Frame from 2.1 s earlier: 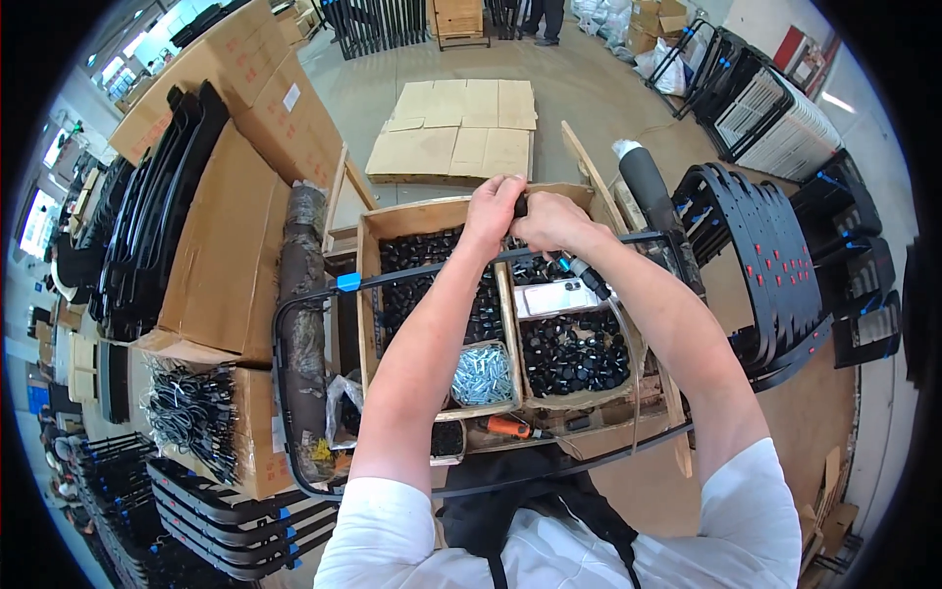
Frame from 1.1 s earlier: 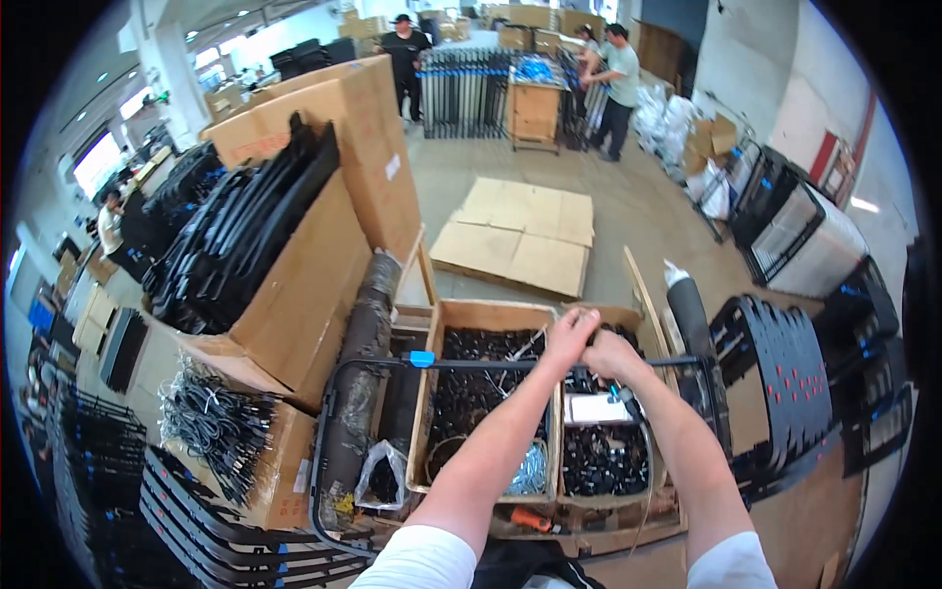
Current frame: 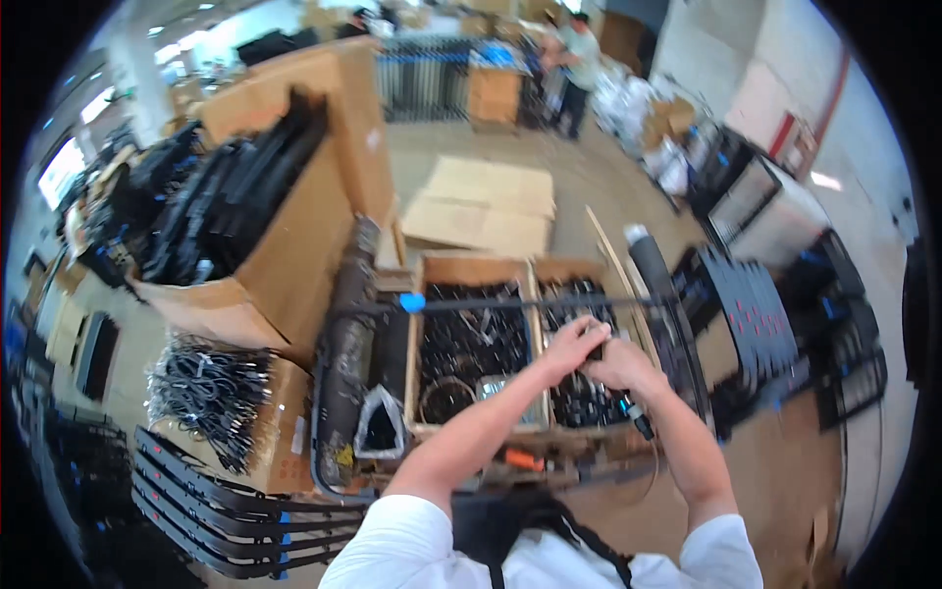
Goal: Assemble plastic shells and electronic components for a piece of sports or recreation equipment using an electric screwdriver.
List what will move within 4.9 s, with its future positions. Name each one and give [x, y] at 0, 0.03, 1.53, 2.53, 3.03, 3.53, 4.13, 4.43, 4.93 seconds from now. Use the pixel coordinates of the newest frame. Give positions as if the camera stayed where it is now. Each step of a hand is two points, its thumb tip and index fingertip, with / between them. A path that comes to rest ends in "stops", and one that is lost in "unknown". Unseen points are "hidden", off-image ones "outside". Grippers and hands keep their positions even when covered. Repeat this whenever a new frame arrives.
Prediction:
black pneumatic drill: [603, 365] [603, 376] [600, 490] [604, 483] [507, 452] [417, 390] [418, 375] stops
left hand: [605, 325]/[606, 331] [609, 342]/[611, 346] [603, 474]/[610, 470] [612, 465]/[615, 463] [490, 418]/[497, 435] [414, 364]/[412, 376] [416, 350]/[411, 365] [417, 347]/[407, 360] [418, 344]/[403, 357]
right hand: [587, 365]/[598, 372] [591, 381]/[602, 387] [596, 504]/[604, 500] [598, 499]/[605, 493] [517, 476]/[520, 437] [428, 407]/[425, 369] [424, 391]/[429, 357] [423, 394]/[429, 351] [420, 391]/[430, 345]

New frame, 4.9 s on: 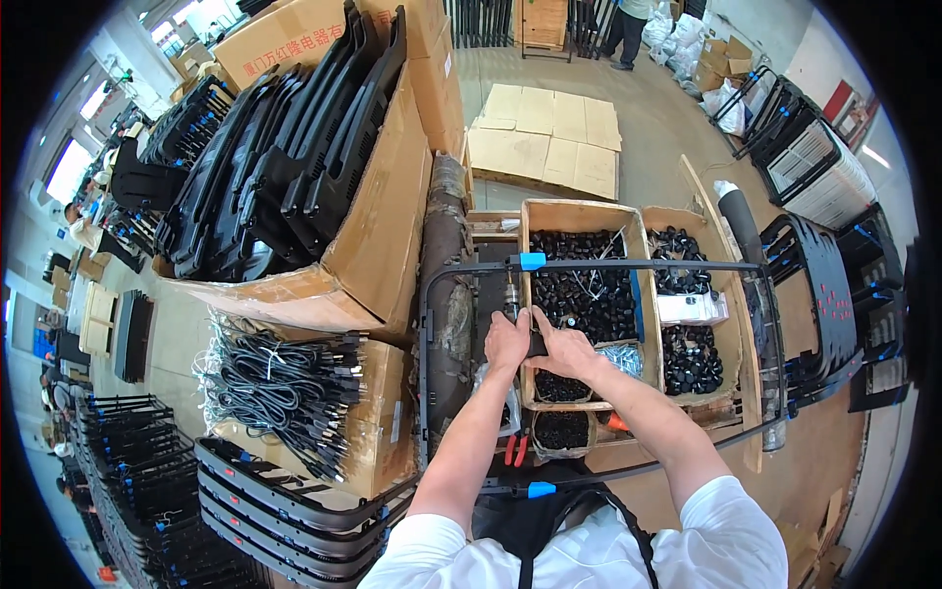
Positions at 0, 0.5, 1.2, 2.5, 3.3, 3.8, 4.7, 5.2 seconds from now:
black pneumatic drill: [525, 337] [525, 339] [533, 347] [543, 338] [543, 335] [546, 340] [532, 396] [532, 549]
left hand: [524, 310]/[503, 322] [525, 312]/[498, 322] [535, 323]/[509, 326] [545, 316]/[516, 319] [546, 309]/[516, 312] [548, 315]/[519, 317] [528, 371]/[512, 373] [529, 540]/[528, 540]
right hand: [530, 365]/[539, 311] [530, 363]/[531, 333] [540, 370]/[545, 339] [551, 364]/[558, 318] [552, 357]/[550, 326] [554, 364]/[552, 333] [552, 425]/[546, 396] [553, 566]/[542, 543]

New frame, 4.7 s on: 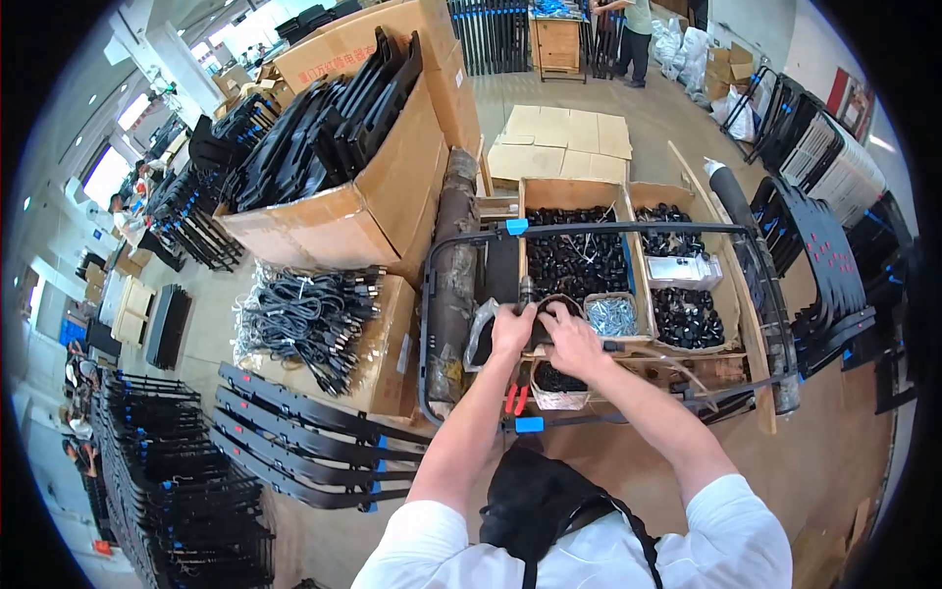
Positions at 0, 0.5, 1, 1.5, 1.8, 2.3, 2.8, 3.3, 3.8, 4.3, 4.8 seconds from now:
black pneumatic drill: [534, 327] [526, 487] [524, 487] [514, 465] [507, 463] [513, 456] [513, 454] [510, 460] [524, 468] [527, 460] [528, 455]
left hand: [532, 306]/[520, 314] [524, 475]/[524, 479] [520, 465]/[518, 475] [511, 440]/[507, 451] [504, 437]/[497, 446] [512, 431]/[504, 437] [512, 426]/[505, 434] [509, 434]/[506, 443] [526, 442]/[519, 452] [531, 436]/[521, 443] [531, 429]/[519, 436]
right hand: [551, 350]/[544, 320] [548, 515]/[537, 482] [536, 513]/[536, 477] [523, 493]/[528, 454] [513, 491]/[519, 455] [521, 483]/[528, 444] [518, 481]/[520, 458] [514, 487]/[518, 462] [529, 495]/[536, 463] [535, 487]/[544, 452] [538, 481]/[546, 443]

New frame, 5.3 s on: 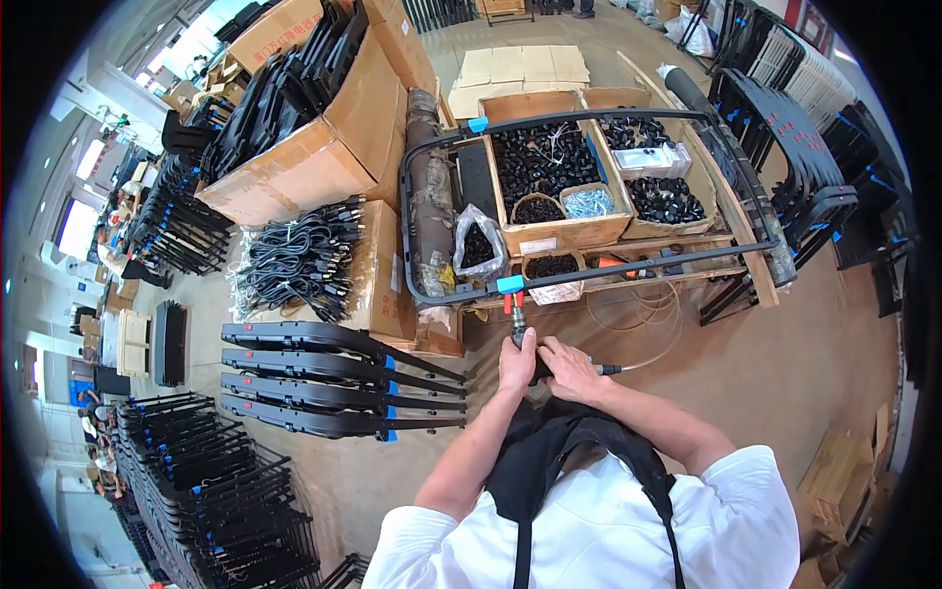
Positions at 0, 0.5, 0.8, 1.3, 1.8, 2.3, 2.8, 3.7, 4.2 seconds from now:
black pneumatic drill: [534, 359] [535, 367] [563, 378] [687, 281] [699, 263] stops
black U-shaped metal frame with blue clips: [583, 194] [583, 194] [583, 194] [604, 213] [583, 230] [603, 196] [621, 198] [644, 207] [644, 207]
black round plastic end cap: hidden hidden hidden hidden hidden hidden hidden [689, 210] [787, 261]
left hand: [531, 329]/[524, 342] [533, 341]/[530, 354] [552, 364]/[548, 372] [387, 274]/[373, 276] [387, 277]/[374, 286] [387, 276]/[375, 283] [400, 278]/[382, 286] [653, 212]/[652, 207] [635, 213]/[630, 205]
right hand: [551, 379]/[544, 356] [554, 389]/[547, 365] [576, 403]/[570, 372] [691, 303]/[703, 288] [719, 276]/[721, 282] [741, 198]/[749, 206] [752, 206]/[758, 217] [690, 219]/[687, 210] [785, 267]/[787, 259]

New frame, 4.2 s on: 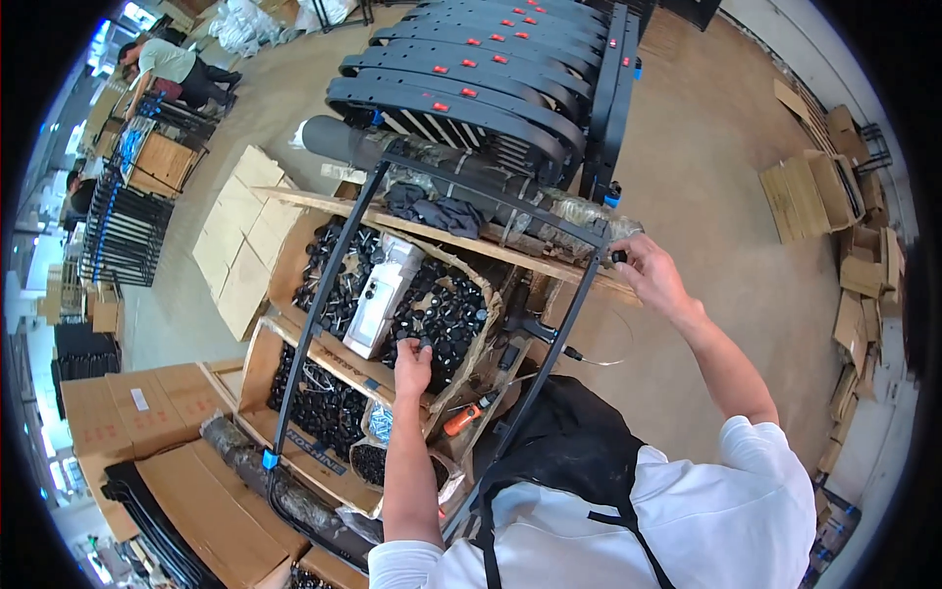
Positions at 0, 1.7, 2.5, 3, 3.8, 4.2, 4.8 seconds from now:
black round plastic end cap: [411, 345] [375, 167] [371, 165] [375, 166] [387, 160] stops
left hand: [425, 347]/[414, 342] [377, 168]/[375, 153] [372, 160]/[371, 148] [376, 163]/[375, 153] [356, 175]/[333, 176] [371, 166]/[335, 153] [383, 171]/[382, 150]
right hand: [621, 270]/[616, 251] [606, 273]/[616, 253] [619, 285]/[627, 266] [639, 273]/[641, 265] [607, 251]/[637, 266] [605, 250]/[634, 266] [635, 297]/[645, 274]

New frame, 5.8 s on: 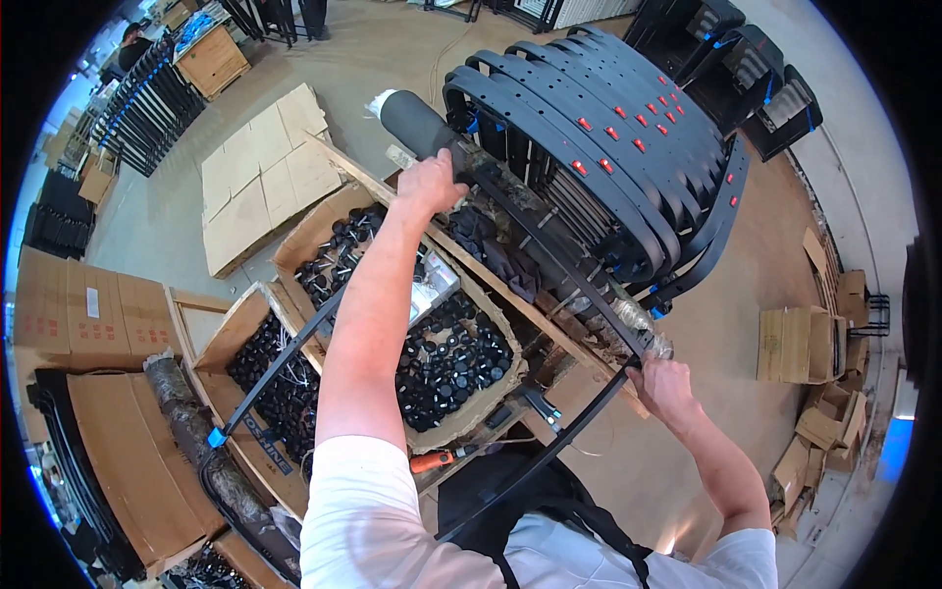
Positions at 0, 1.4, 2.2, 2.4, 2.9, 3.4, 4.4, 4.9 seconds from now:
black round plastic end cap: [634, 365] [644, 368] [655, 363] [649, 364] [655, 363] hidden hidden hidden
black knob with threaded stud: hidden hidden hidden hidden hidden [339, 275] [302, 320] [279, 312]
black knob with threaded stud: hidden hidden hidden hidden hidden [324, 284] [409, 544] [422, 534]
left hand: [470, 193]/[439, 162] [334, 272]/[337, 256] [339, 270]/[338, 255] [334, 268]/[332, 259] [344, 259]/[346, 256] [341, 281]/[338, 289] [413, 545]/[409, 536] [431, 540]/[418, 526]
right hand: [632, 372]/[652, 367] [643, 357]/[661, 370] [651, 366]/[670, 363] [643, 362]/[661, 365] [651, 359]/[668, 373] [538, 362]/[541, 322] [312, 327]/[294, 320] [292, 326]/[294, 309]

